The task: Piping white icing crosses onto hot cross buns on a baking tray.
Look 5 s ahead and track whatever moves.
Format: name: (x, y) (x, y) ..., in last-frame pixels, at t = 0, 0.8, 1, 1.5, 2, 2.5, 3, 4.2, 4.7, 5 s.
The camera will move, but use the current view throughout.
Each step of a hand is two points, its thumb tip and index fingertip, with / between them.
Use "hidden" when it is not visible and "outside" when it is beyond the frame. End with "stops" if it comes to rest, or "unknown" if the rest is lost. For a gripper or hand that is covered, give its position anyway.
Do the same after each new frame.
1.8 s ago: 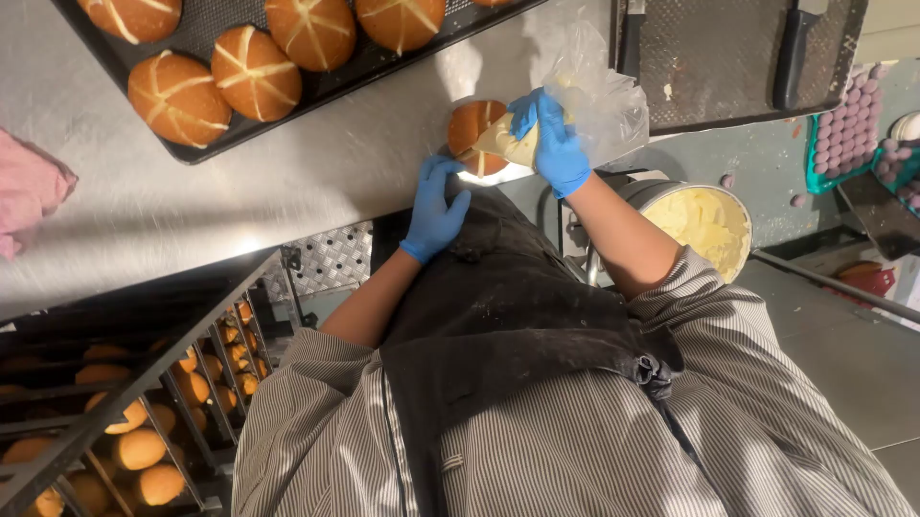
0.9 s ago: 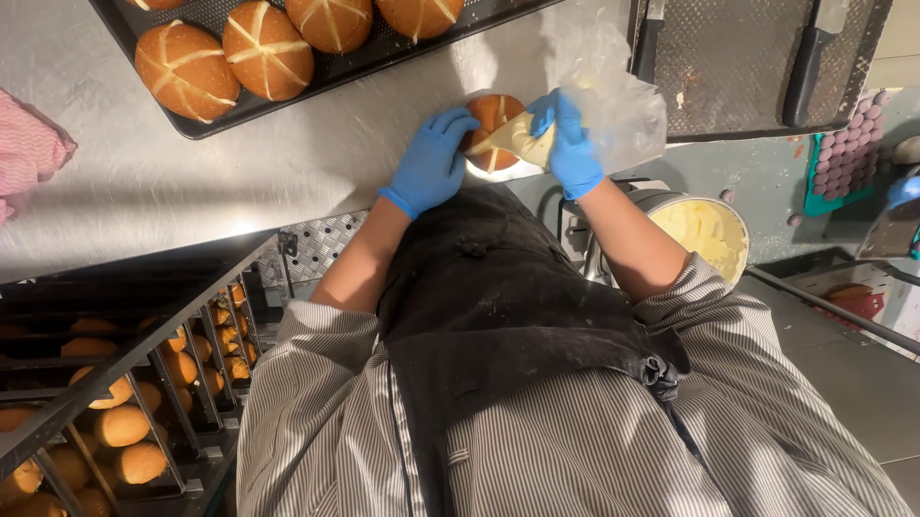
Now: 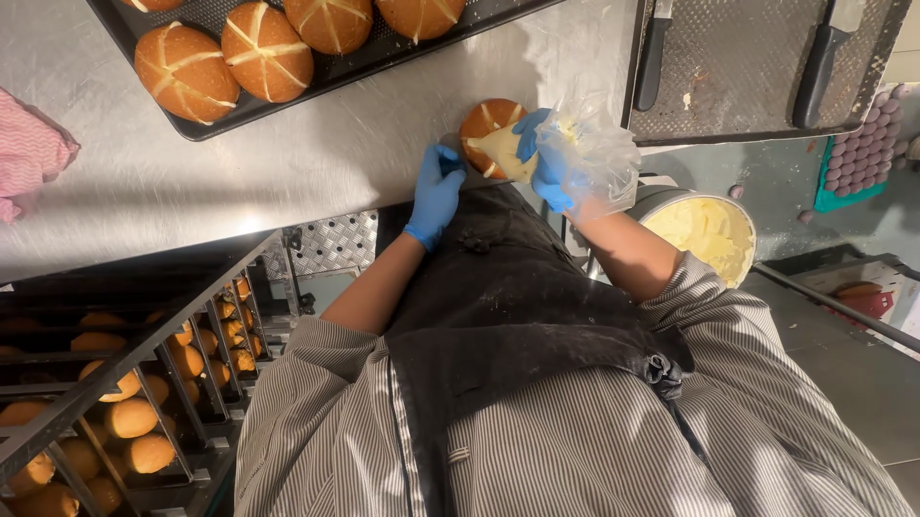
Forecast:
piping bag of cream: (526, 149) (663, 140) (655, 161) (676, 166) (665, 192) (659, 205) (672, 162) (544, 115) (532, 112) (552, 110)
round golden bun: (493, 136) (522, 135) (522, 134) outside outside outside outside outside hidden hidden
round golden bun: hidden hidden outside outside outside outside (499, 119) (493, 100) (495, 98) (501, 99)
left hand: (460, 173)/(454, 158) (502, 160)/(493, 135) (492, 143)/(500, 120) outside outside outside (500, 137)/(526, 78) (496, 177)/(486, 134) (486, 164)/(474, 135) (469, 141)/(460, 106)
right hand: (548, 134)/(535, 130) (743, 113)/(696, 110) (729, 139)/(687, 132) (760, 150)/(712, 147) (743, 186)/(705, 180) (734, 199)/(695, 190) (750, 139)/(708, 140) (567, 80)/(540, 105) (550, 74)/(537, 100) (581, 67)/(567, 94)

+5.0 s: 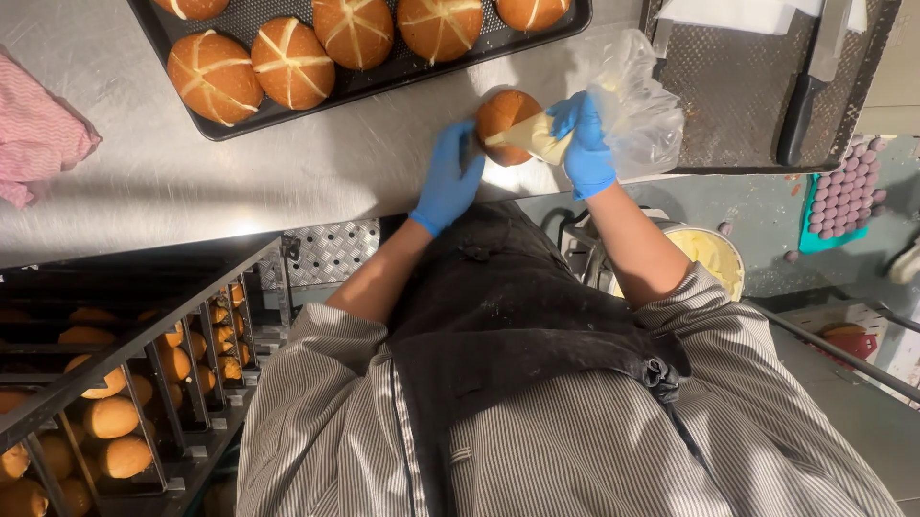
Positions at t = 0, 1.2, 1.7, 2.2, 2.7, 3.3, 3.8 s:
piping bag of cream: (555, 136) (547, 144) (641, 129) (577, 139) (542, 145) (586, 140) (627, 130)
round golden bun: (507, 125) (513, 133) (513, 141) (514, 142) (512, 146) (518, 145) (508, 153)
left hand: (477, 160)/(471, 127) (477, 166)/(476, 133) (478, 166)/(492, 138) (491, 178)/(493, 131) (491, 188)/(491, 162) (485, 148)/(511, 112) (473, 180)/(488, 144)
right hand: (584, 99)/(569, 124) (547, 128)/(546, 124) (719, 73)/(683, 93) (633, 94)/(606, 128) (556, 108)/(549, 136) (633, 82)/(607, 115) (684, 90)/(648, 99)

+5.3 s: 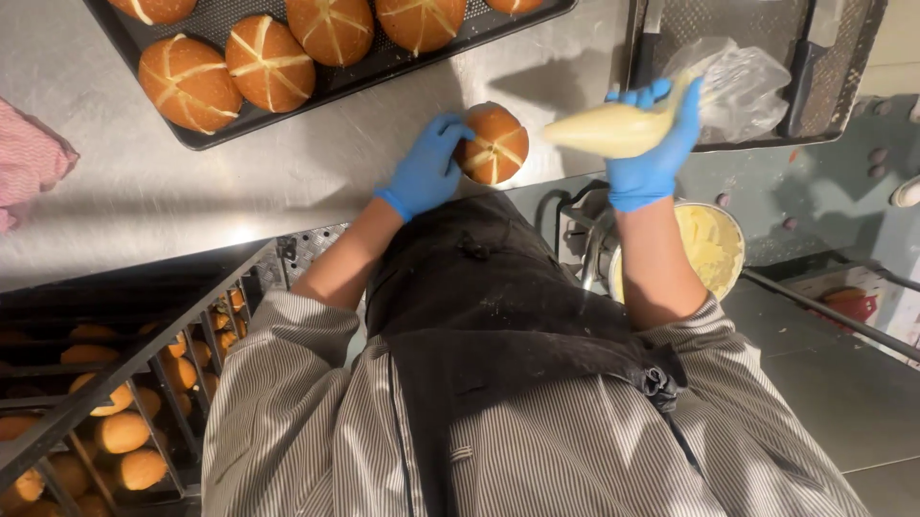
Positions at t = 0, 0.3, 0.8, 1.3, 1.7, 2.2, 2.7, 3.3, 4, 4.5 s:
piping bag of cream: (630, 129) (605, 133) (524, 148) (539, 148) (623, 101) (545, 150) (513, 153) (653, 124) (712, 185) (692, 213)
round golden bun: (492, 145) (493, 145) (489, 146) (492, 146) (493, 144) (487, 151) (482, 153) (506, 153) outside outside
left hand: (453, 161)/(474, 138) (458, 175)/(470, 140) (469, 182)/(463, 150) (449, 177)/(454, 138) (446, 152)/(473, 129) (448, 184)/(464, 142) (455, 181)/(450, 154) (488, 171)/(487, 150) outside outside
right hand: (692, 74)/(659, 99) (662, 91)/(631, 107) (533, 118)/(516, 136) (557, 109)/(538, 135) (677, 58)/(635, 75) (577, 106)/(553, 135) (530, 134)/(520, 144) (723, 76)/(685, 85) (797, 155)/(764, 135) (762, 198)/(725, 195)

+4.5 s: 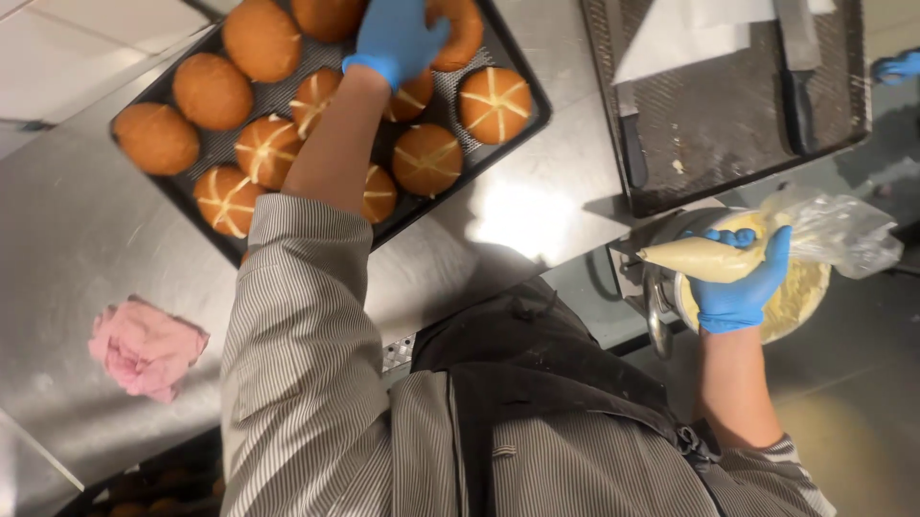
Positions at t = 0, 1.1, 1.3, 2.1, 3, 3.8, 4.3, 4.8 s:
piping bag of cream: (722, 258) (680, 195) (646, 200) (566, 215) (577, 218) (575, 204) (592, 204) (668, 168)
round golden bun: (456, 32) (534, 225) (531, 226) (529, 227) (538, 230) (544, 231) (552, 231) (551, 235)
left hand: (442, 23)/(427, 19) (541, 262)/(525, 231) (538, 267)/(524, 238) (543, 274)/(521, 242) (511, 247)/(520, 220) (518, 278)/(518, 243) (518, 245)/(532, 203) (525, 261)/(534, 227)
right hand: (790, 231)/(749, 236) (714, 149)/(697, 160) (680, 153)/(661, 173) (559, 205)/(553, 204) (581, 199)/(580, 210) (552, 205)/(559, 206) (592, 184)/(587, 186) (702, 140)/(670, 146)

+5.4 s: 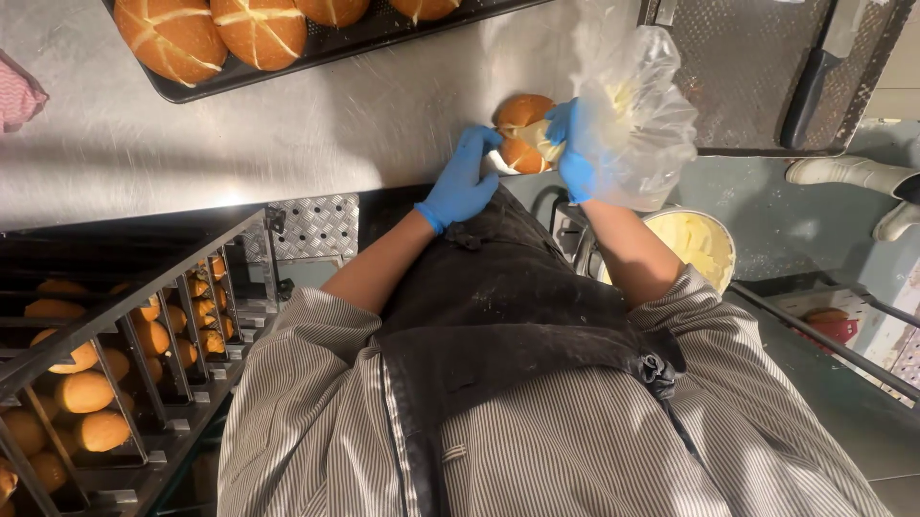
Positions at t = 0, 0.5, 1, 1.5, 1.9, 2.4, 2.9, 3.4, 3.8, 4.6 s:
piping bag of cream: (572, 129) (575, 130) (691, 98) (581, 136) (562, 125) (577, 136) (666, 113) (560, 119) (541, 105) (646, 109)
round golden bun: (526, 132) (525, 130) (522, 133) (519, 135) (509, 135) (525, 136) (511, 133) stops
left hand: (490, 174)/(498, 139) (482, 161)/(489, 129) (477, 147)/(501, 126) (478, 166)/(498, 122) (479, 169)/(484, 137) (485, 136)/(522, 105) (471, 170)/(485, 133) (485, 172)/(481, 135) (472, 171)/(468, 145) (456, 162)/(481, 122)
right hand: (573, 109)/(563, 127) (555, 115)/(568, 119) (746, 58)/(701, 74) (580, 116)/(567, 127) (543, 133)/(542, 115) (597, 92)/(578, 106) (709, 78)/(690, 94) (541, 122)/(540, 110) (496, 134)/(522, 91) (688, 72)/(657, 88)

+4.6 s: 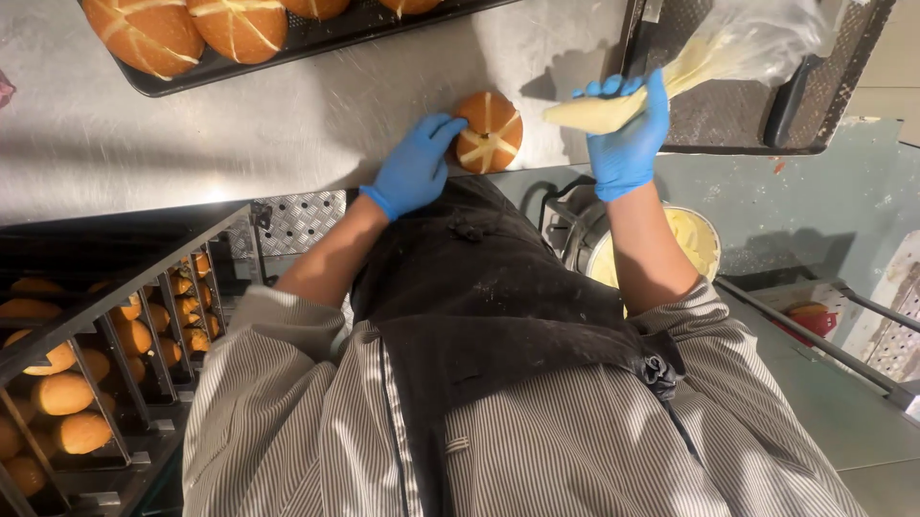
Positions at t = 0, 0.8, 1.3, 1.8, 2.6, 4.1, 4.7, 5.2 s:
piping bag of cream: (625, 109) (527, 117) (546, 123) (688, 125) (712, 156) (413, 160) (247, 157) (517, 105)
round golden bun: (486, 132) (465, 133) (487, 130) (503, 127) outside outside stops
left hand: (438, 160)/(462, 121) (446, 164)/(446, 133) (459, 150)/(457, 127) (485, 143)/(481, 111) outside (483, 138)/(445, 79) (394, 274)/(391, 255) outside
right hand: (666, 73)/(636, 88) (513, 120)/(508, 111) (535, 114)/(534, 99) (758, 89)/(714, 130) (776, 136)/(724, 162) (509, 94)/(460, 89) (132, 88)/(120, 49) (601, 68)/(554, 88)

